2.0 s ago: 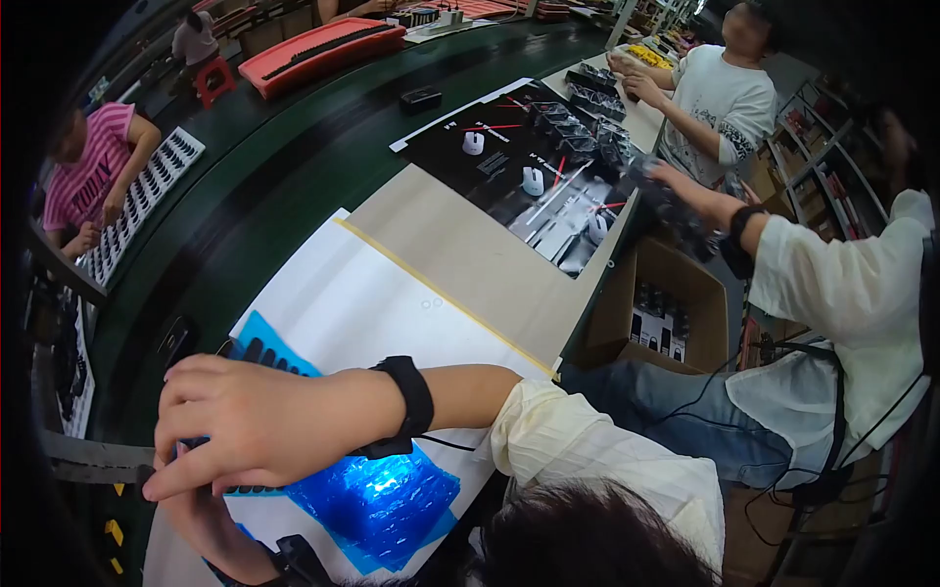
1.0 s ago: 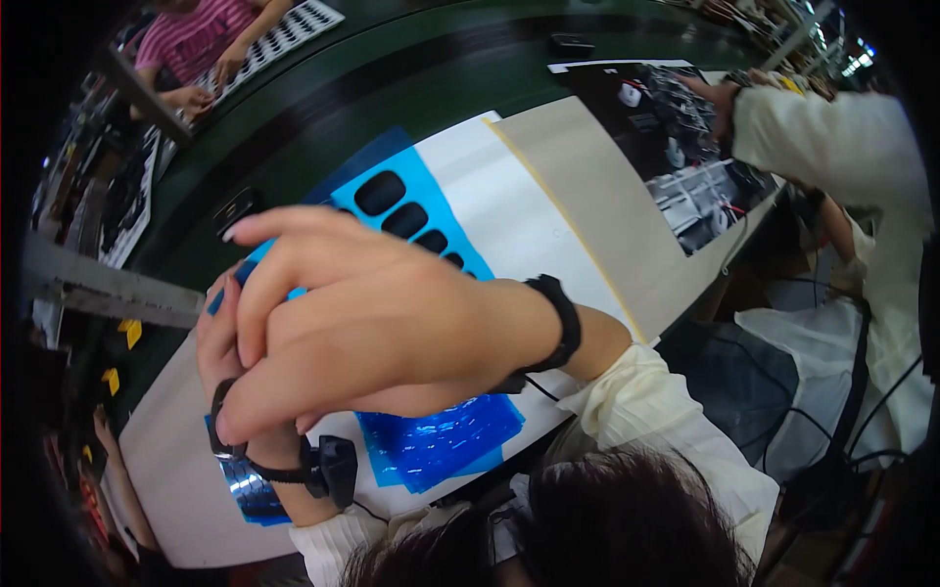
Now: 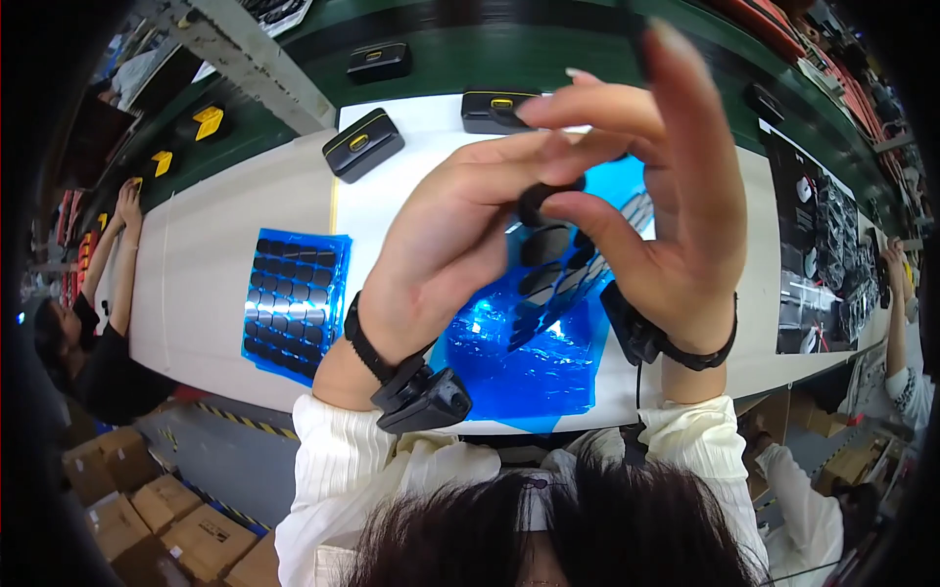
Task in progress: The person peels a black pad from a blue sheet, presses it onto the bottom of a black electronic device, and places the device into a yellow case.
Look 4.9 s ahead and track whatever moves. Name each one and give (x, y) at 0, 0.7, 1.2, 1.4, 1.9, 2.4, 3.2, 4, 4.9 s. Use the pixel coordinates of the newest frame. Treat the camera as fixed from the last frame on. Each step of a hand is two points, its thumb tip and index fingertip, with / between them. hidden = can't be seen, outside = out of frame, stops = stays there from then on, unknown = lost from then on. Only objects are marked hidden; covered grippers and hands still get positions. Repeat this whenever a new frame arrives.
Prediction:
black earbud case with yellow interior: (379, 62) (349, 67) (468, 37) (531, 147) (538, 138) (538, 131) (566, 135) (527, 114) (388, 32)
small black pad: (546, 203) (751, 119) (747, 115) (681, 144) (588, 145) (581, 137) (605, 137) hidden hidden
small black pad: hidden (777, 61) hidden hidden hidden hidden (590, 29) hidden hidden
small black pad: hidden (847, 54) hidden hidden hidden hidden hidden (732, 10) hidden
left hand: (546, 200)/(575, 171) (343, 69)/(352, 55) (523, 57)/outside (620, 193)/(610, 67) (580, 184)/(578, 38) (579, 174)/(571, 38) (591, 202)/(577, 26) (555, 144)/(541, 13) (465, 122)/(462, 78)
right hand: (538, 214)/outside (764, 116)/(830, 48) (779, 105)/(831, 57) (721, 99)/(767, 24) (684, 141)/(712, 66) (679, 143)/(697, 78) (648, 72)/(662, 21) (663, 82)/(734, 28) (710, 86)/(746, 28)

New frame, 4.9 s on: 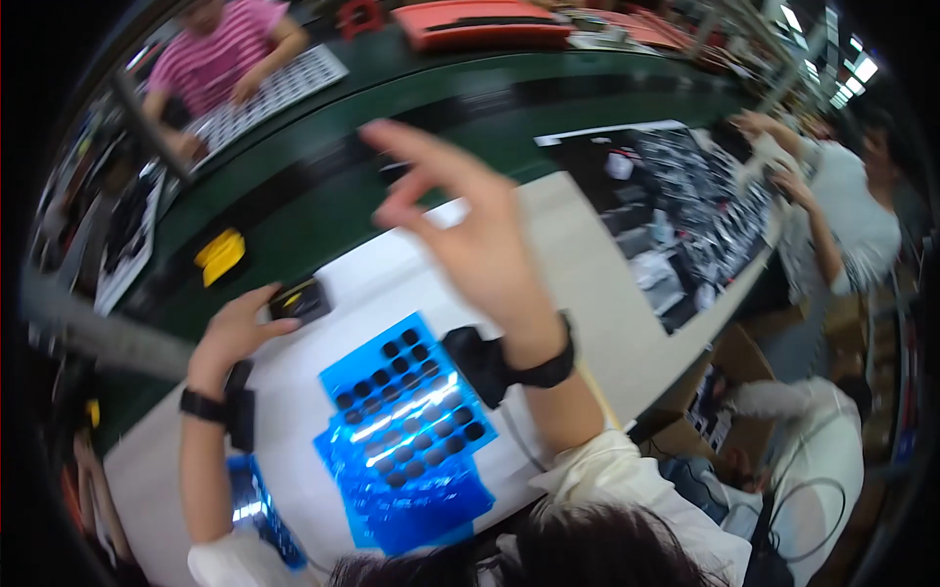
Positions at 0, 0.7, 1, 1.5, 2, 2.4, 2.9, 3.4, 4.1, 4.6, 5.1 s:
black earbud case with yellow interior: (298, 302) (237, 368) (252, 384) (263, 375) (260, 373) (264, 378) (247, 391) (272, 370) (299, 344) (330, 202) (246, 259)
black earbud case with yellow interior: (397, 166) (397, 166) (397, 166) (397, 166) (397, 166) (397, 166) (397, 166) (397, 166) (397, 166) (397, 166) (276, 229)
small black pad: hidden (340, 311) (315, 357) (302, 364) (293, 345) (300, 373) (294, 373) hidden hidden hidden hidden
small black pad: hidden (299, 186) (267, 243) hidden hidden hidden hidden hidden hidden (474, 125) (414, 181)
left hand: (289, 330)/(273, 288) (300, 387)/(242, 299) (309, 424)/(253, 294) (315, 420)/(254, 295) (325, 394)/(262, 285) (317, 418)/(257, 295) (332, 403)/(265, 285) (272, 418)/(223, 312) (268, 358)/(225, 279) (355, 203)/(319, 157) (260, 254)/(261, 219)
right hand: (388, 219)/(381, 130) (318, 299)/(330, 169) (277, 343)/(282, 215) (238, 364)/(240, 247) (231, 382)/(222, 268) (244, 374)/(230, 272) (236, 400)/(212, 310) (275, 391)/(259, 333) (287, 370)/(260, 232) (483, 136)/(488, 117) (420, 180)/(421, 160)

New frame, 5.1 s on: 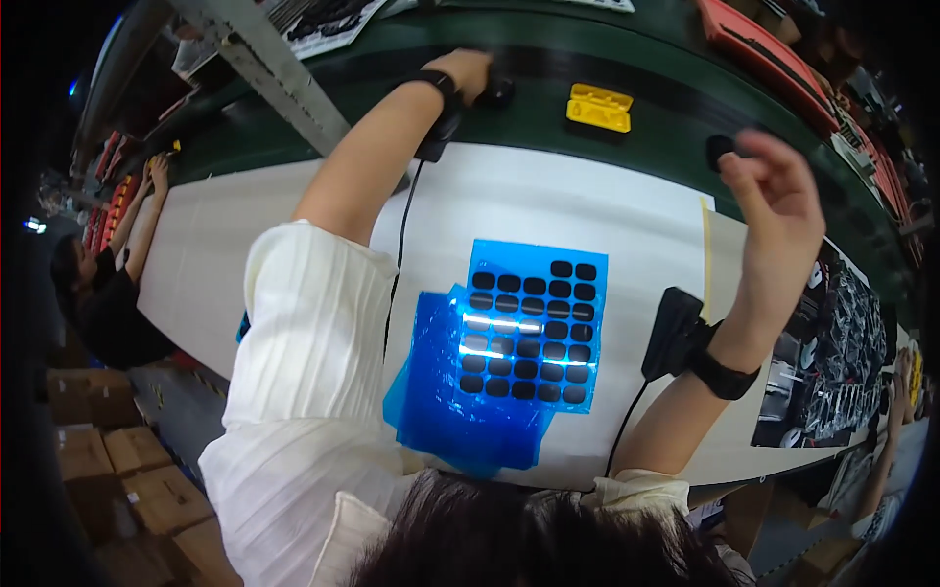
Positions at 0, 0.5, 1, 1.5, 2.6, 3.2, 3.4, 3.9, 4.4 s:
black earbud case with yellow interior: (496, 88) (534, 91) (558, 186) (540, 178) (610, 104) (608, 105) (590, 108) (560, 115) (560, 115)
small black pad: (720, 151) (674, 158) (589, 206) (563, 209) (558, 183) hidden hidden hidden hidden
left hand: (466, 99)/(486, 70) (515, 126)/(507, 60) (538, 263)/(561, 117) (525, 265)/(551, 118) (530, 199)/(527, 86) (589, 120)/(587, 64) (560, 114)/(565, 66) (459, 312)/(449, 282) (472, 223)/(482, 226)
right hand: (729, 156)/(736, 140) (700, 159)/(699, 144) (624, 181)/(619, 193) (583, 187)/(586, 193) (588, 158)/(655, 84) (798, 193)/(792, 164) (699, 189)/(713, 165) (570, 335)/(571, 255) (574, 320)/(575, 248)

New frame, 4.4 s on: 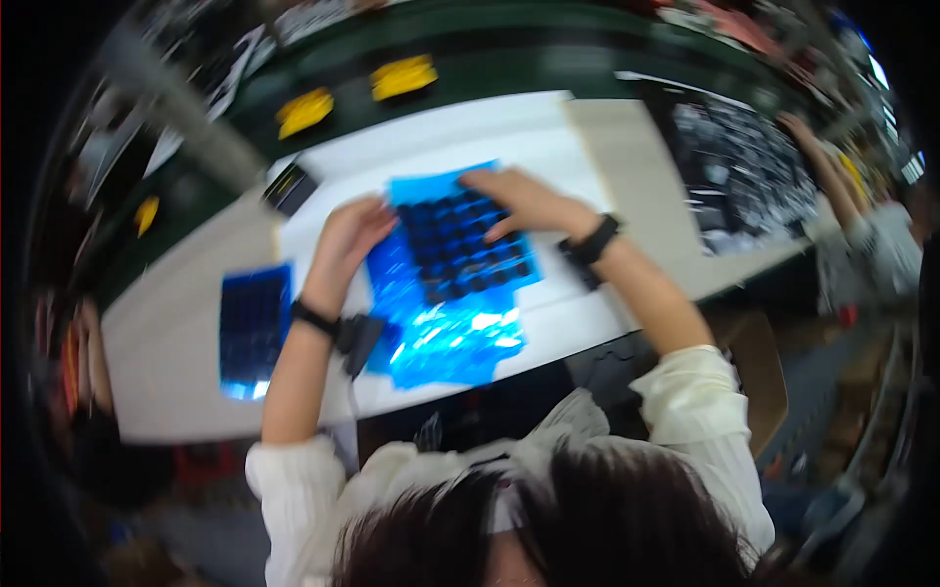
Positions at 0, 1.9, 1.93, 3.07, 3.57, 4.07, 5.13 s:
black earbud case with yellow interior: (289, 188) (271, 204) (273, 197) (432, 134) (375, 150) (349, 154) (339, 165)
left hand: (373, 197)/(383, 198) (267, 221)/(249, 189) (271, 212)/(252, 180) (419, 169)/(398, 72) (395, 165)/(368, 88) (382, 169)/(356, 92) (386, 168)/(354, 94)
right hand: (492, 235)/(462, 178) (416, 120)/(435, 110) (428, 111)/(448, 104) (438, 99)/(449, 105) (405, 121)/(423, 117) (399, 127)/(426, 122) unknown

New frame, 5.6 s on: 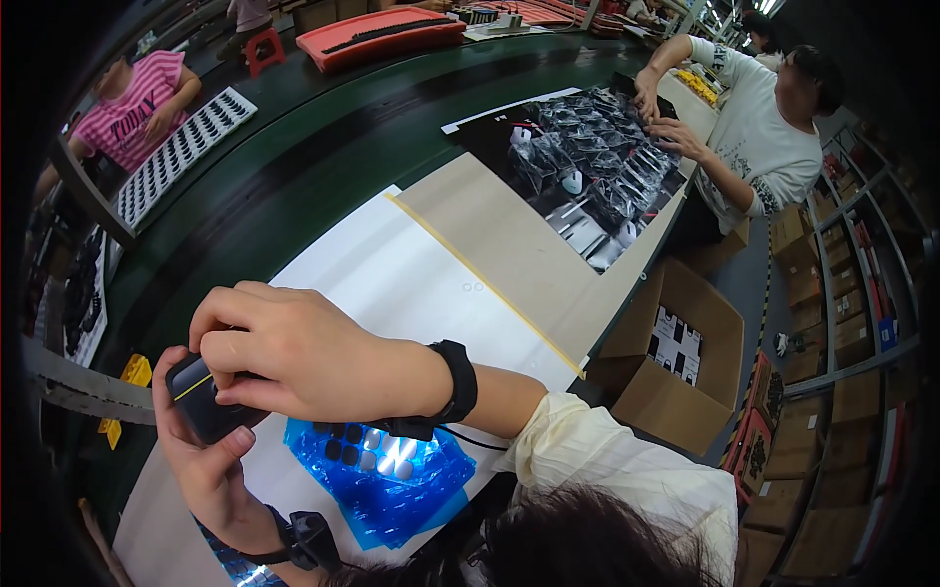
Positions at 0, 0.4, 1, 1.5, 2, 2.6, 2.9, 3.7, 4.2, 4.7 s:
blue sheet of black pads: (360, 448) (360, 448) (360, 448) (360, 448) (360, 448) (358, 408) (354, 411) (336, 418) (204, 436) (155, 499)
black earbud case with yellow interior: (210, 396) (226, 371) (276, 309) (210, 273) (190, 292) stops
left hand: (248, 433)/(180, 342) (242, 430)/(158, 337) (263, 374)/(182, 305) (210, 296)/(180, 265) (255, 343)/(228, 321) (342, 388)/(300, 359) (344, 377)/(308, 356) (315, 379)/(283, 360) (219, 398)/(219, 384) (139, 411)/(151, 405)
right hand: (233, 399)/(229, 371) (228, 396)/(206, 305) (237, 278)/(246, 268) (301, 275)/(313, 251) (324, 277)/(331, 250) (324, 320)/(325, 299) (332, 327)/(329, 315) (308, 306)/(310, 305) (291, 219)/(287, 185) (266, 238)/(255, 213)

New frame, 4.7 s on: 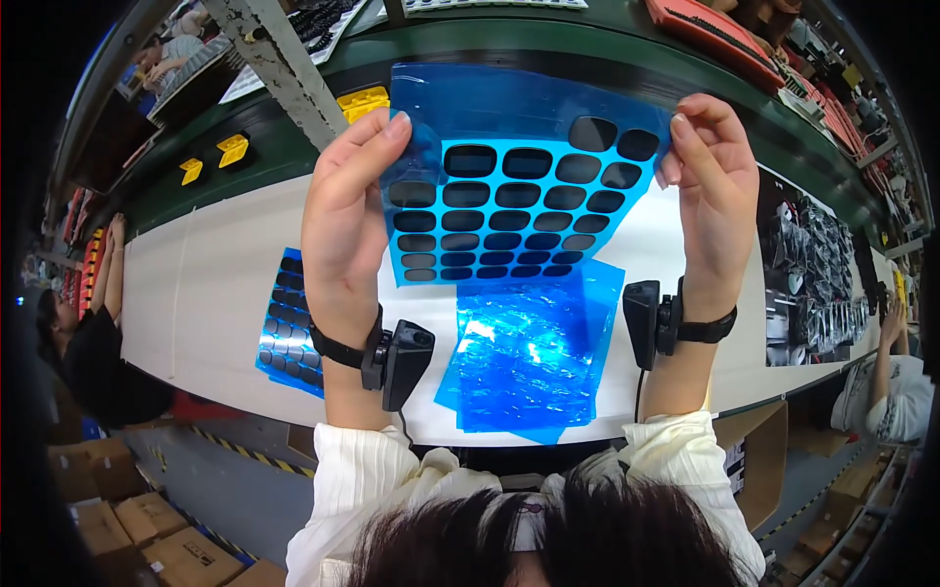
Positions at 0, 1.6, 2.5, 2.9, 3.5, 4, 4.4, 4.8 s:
blue sheet of black pads: (521, 183) (551, 202) (576, 199) (567, 203) (576, 213) (579, 211) (582, 217) (583, 221)
left hand: (400, 119)/(418, 127) (579, 208)/(572, 217) (550, 203)/(556, 230) (551, 209)/(549, 229) (568, 215)/(554, 233) (566, 189)/(556, 223) (563, 190)/(554, 230) (564, 186)/(556, 233)
right hand: (686, 125)/(679, 99) (603, 171)/(619, 136) unknown

